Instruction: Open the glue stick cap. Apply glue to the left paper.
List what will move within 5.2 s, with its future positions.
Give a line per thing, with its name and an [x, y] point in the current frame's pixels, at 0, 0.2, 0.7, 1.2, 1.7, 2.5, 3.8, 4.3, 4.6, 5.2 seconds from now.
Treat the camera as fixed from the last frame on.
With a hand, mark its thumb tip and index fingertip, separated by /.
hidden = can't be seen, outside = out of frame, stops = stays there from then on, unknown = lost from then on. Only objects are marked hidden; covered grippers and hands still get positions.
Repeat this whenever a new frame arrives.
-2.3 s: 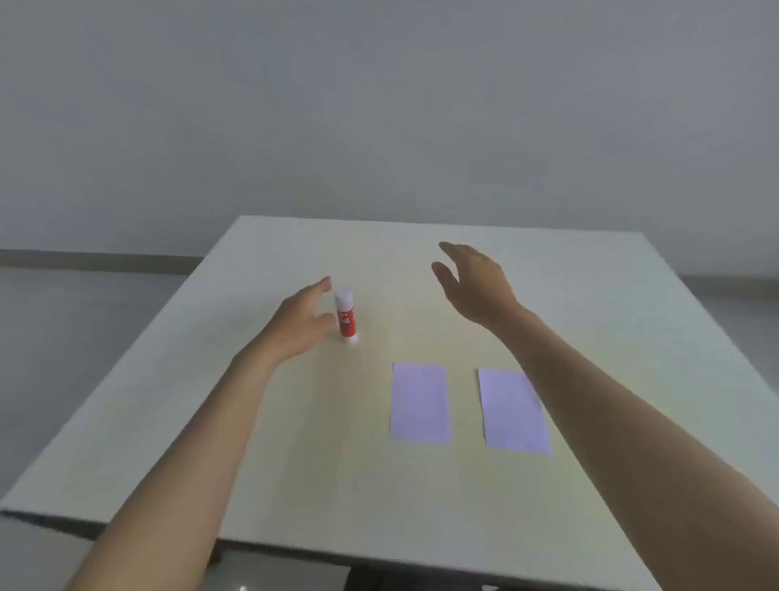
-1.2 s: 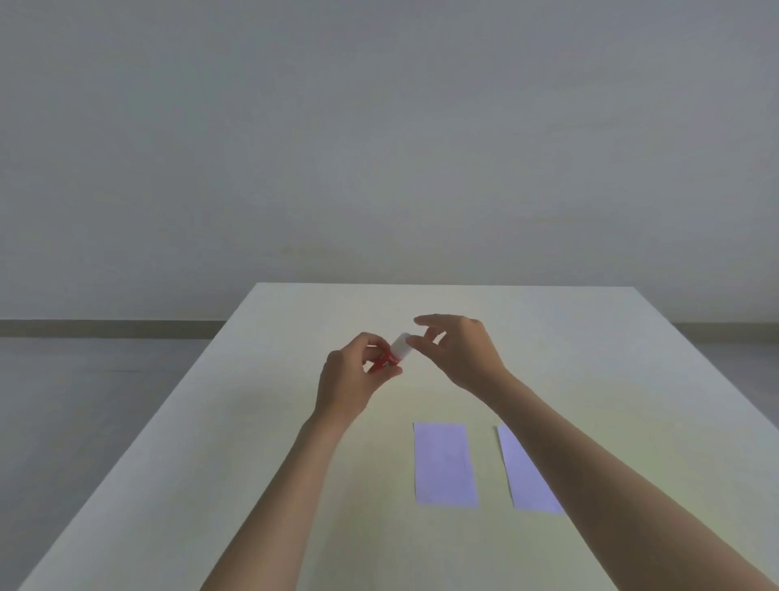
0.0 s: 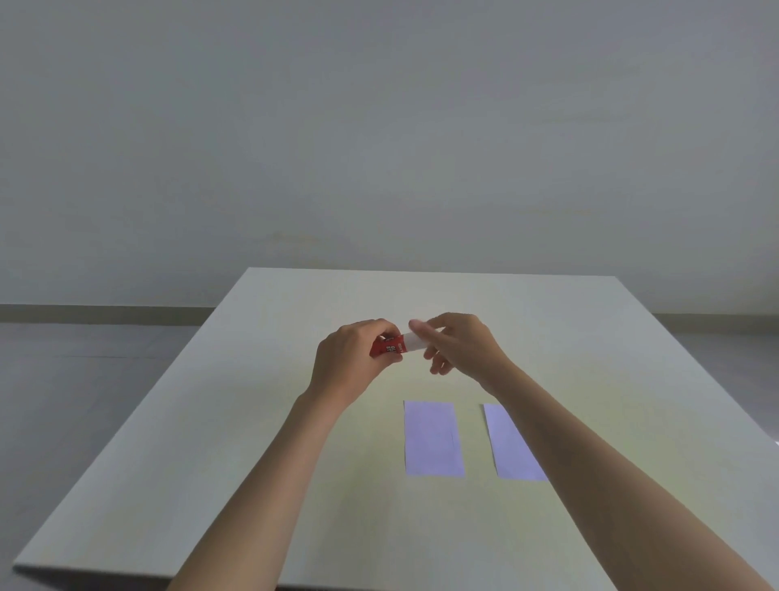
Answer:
red and white glue stick: [387, 346] [390, 345] [397, 342] [400, 347] [432, 341] [437, 393] [466, 395] [460, 409] [464, 419] [465, 445]
small white glue stick cap: [414, 341] [416, 341] [522, 334] [544, 367] stops
left hand: [399, 354]/[396, 339] [401, 354]/[398, 338] [403, 351]/[398, 341] [404, 350]/[397, 343] [429, 335]/[422, 332] [412, 454]/[417, 397] [411, 458]/[411, 393] stops
right hand: [410, 325]/[418, 339] [417, 337]/[423, 347] [524, 333]/[518, 327] [549, 366]/[536, 359] [460, 345]/[449, 345] [437, 392]/[438, 386] [472, 389]/[466, 387] [459, 403]/[458, 402] [465, 412]/[461, 413] [463, 434]/[460, 435]

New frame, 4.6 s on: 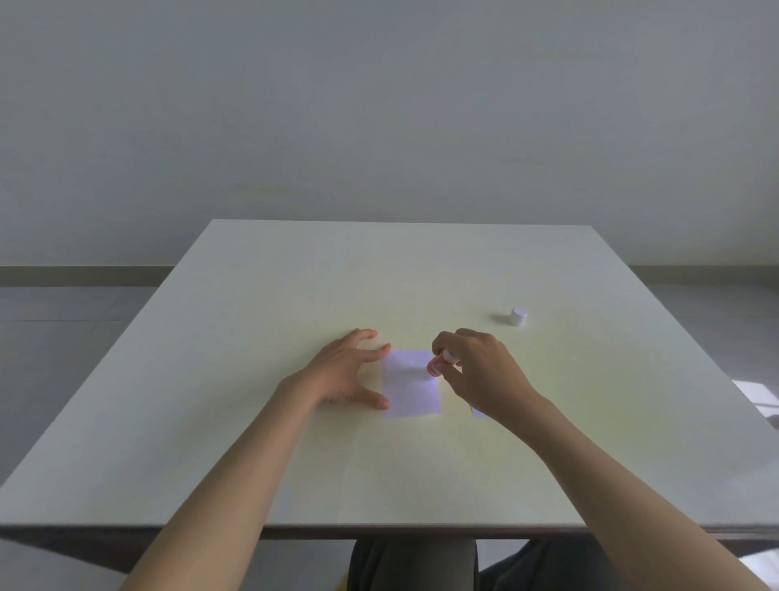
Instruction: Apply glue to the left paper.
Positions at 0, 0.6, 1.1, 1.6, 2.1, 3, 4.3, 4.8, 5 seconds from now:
red and white glue stick: [441, 363] [442, 388] [401, 351] [407, 386] [412, 387] [404, 359] [462, 359] [448, 331] [422, 320]
left hand: [388, 405]/[387, 343] [389, 407]/[386, 342] [389, 408]/[396, 346] [390, 409]/[387, 342] [390, 408]/[387, 341] [389, 408]/[389, 341] [389, 407]/[388, 355] [395, 387]/[392, 340] [413, 339]/[406, 313]
right hand: [442, 356]/[437, 357] [440, 377]/[437, 378] [400, 349]/[399, 345] [404, 381]/[404, 380] [413, 386]/[409, 381] [410, 351]/[404, 350] [463, 355]/[461, 353] [460, 327]/[451, 331] [430, 318]/[420, 323]

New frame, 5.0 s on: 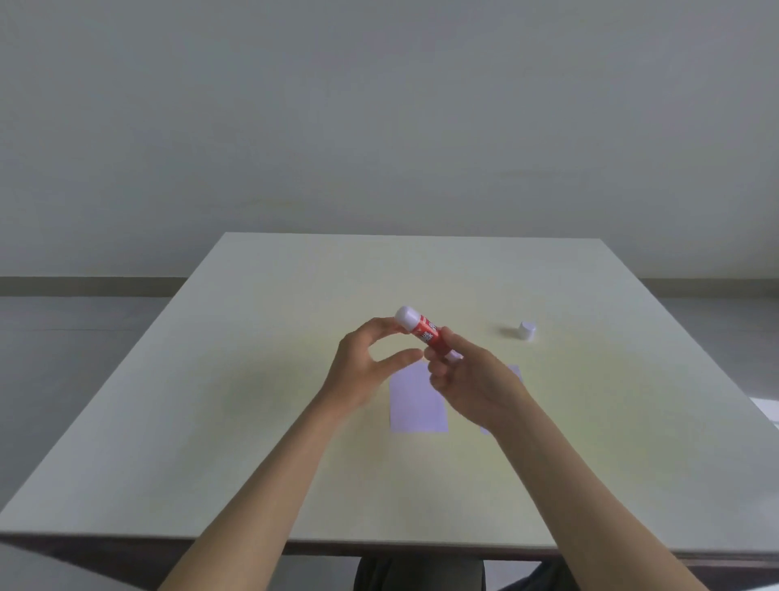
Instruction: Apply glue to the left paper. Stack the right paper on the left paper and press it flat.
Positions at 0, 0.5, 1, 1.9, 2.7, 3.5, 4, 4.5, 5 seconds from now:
red and white glue stick: [428, 334] [369, 308] [325, 320] [330, 331] stops
light purple paper: [515, 373] [515, 373] [515, 373] [504, 394] [441, 367] [405, 367] [410, 377] [415, 396] [415, 399]
left hand: [420, 352]/[413, 326] [373, 312]/[376, 318] [326, 321]/[334, 326] [332, 335]/[337, 338] [391, 357]/[398, 362] [382, 353]/[387, 359] [381, 365]/[382, 373] [380, 386]/[386, 395] [380, 389]/[380, 399]
right hand: [437, 332]/[427, 337] [436, 340]/[428, 342] [514, 362]/[521, 348] [525, 370]/[517, 369] [484, 327]/[474, 328] [441, 356]/[441, 362] [443, 367]/[446, 373] [446, 390]/[450, 395] [449, 392]/[450, 397]

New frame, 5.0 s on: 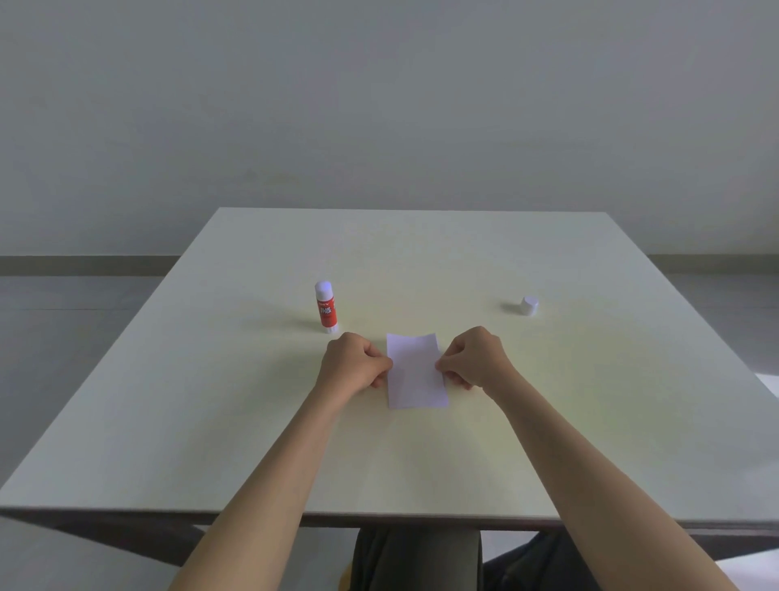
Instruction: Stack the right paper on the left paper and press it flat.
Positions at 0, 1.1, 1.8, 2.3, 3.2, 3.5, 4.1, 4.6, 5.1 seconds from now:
left hand: [380, 365]/[380, 375] [394, 383]/[400, 346] [397, 391]/[389, 311] [395, 389]/[395, 348] [400, 406]/[399, 347] [401, 404]/[399, 343] [402, 400]/[400, 340] [400, 398]/[397, 345] [398, 396]/[397, 349]
right hand: [449, 368]/[450, 373] [440, 361]/[433, 346] [443, 364]/[436, 351] [445, 363]/[434, 348] [430, 365]/[436, 347] [431, 362]/[436, 338] [435, 368]/[432, 341] [436, 367]/[432, 338] [435, 359]/[423, 335]

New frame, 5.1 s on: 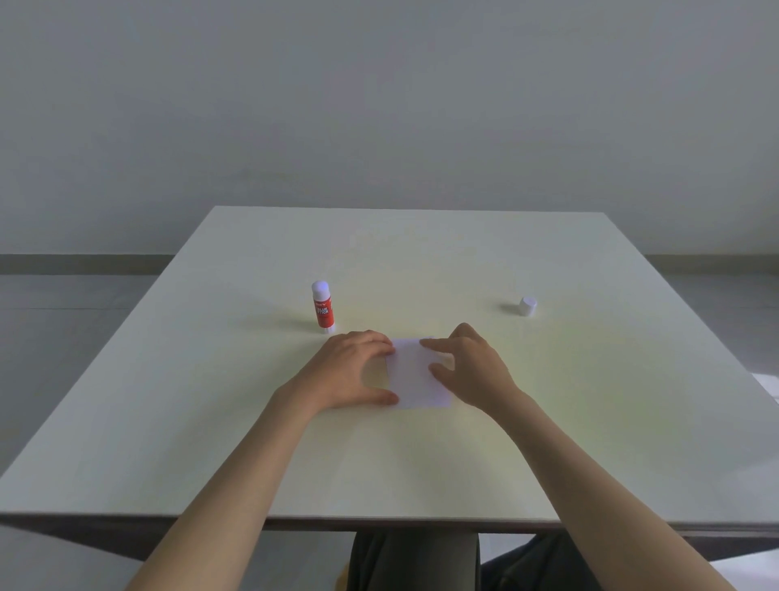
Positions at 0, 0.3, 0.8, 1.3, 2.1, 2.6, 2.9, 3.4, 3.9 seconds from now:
right hand: [433, 360]/[421, 335] [427, 351]/[390, 342] [463, 349]/[431, 334] [433, 360]/[399, 353] [437, 376]/[401, 372] [420, 362]/[388, 350] [424, 386]/[390, 377] [455, 390]/[423, 385] [450, 351]/[426, 346]

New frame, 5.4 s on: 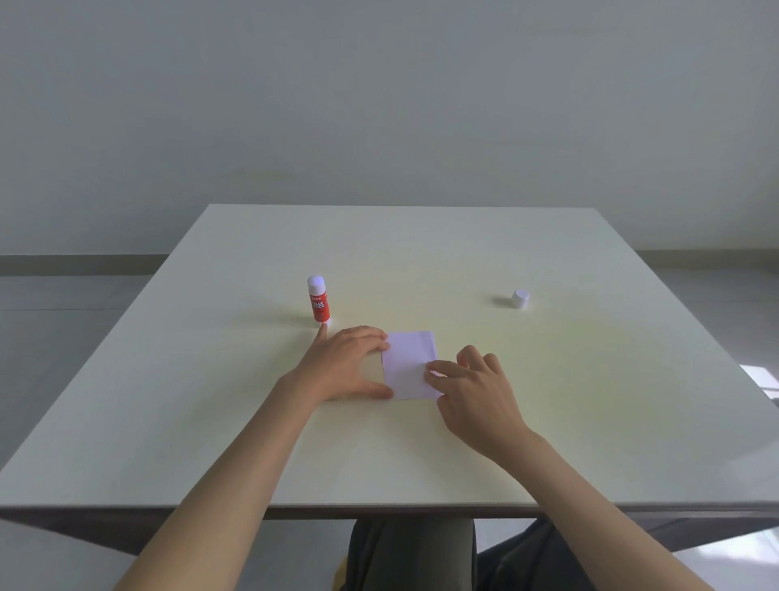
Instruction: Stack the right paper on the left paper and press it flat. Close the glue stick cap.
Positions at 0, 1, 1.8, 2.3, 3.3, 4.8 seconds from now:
left hand: [393, 391]/[389, 342] [392, 390]/[390, 344] [392, 388]/[390, 344] [394, 385]/[388, 342] [396, 382]/[393, 334] [393, 368]/[393, 333]
right hand: [455, 401]/[435, 391] [435, 358]/[406, 346] [445, 386]/[431, 380] [455, 380]/[430, 355] [454, 368]/[443, 317] [458, 348]/[439, 313]

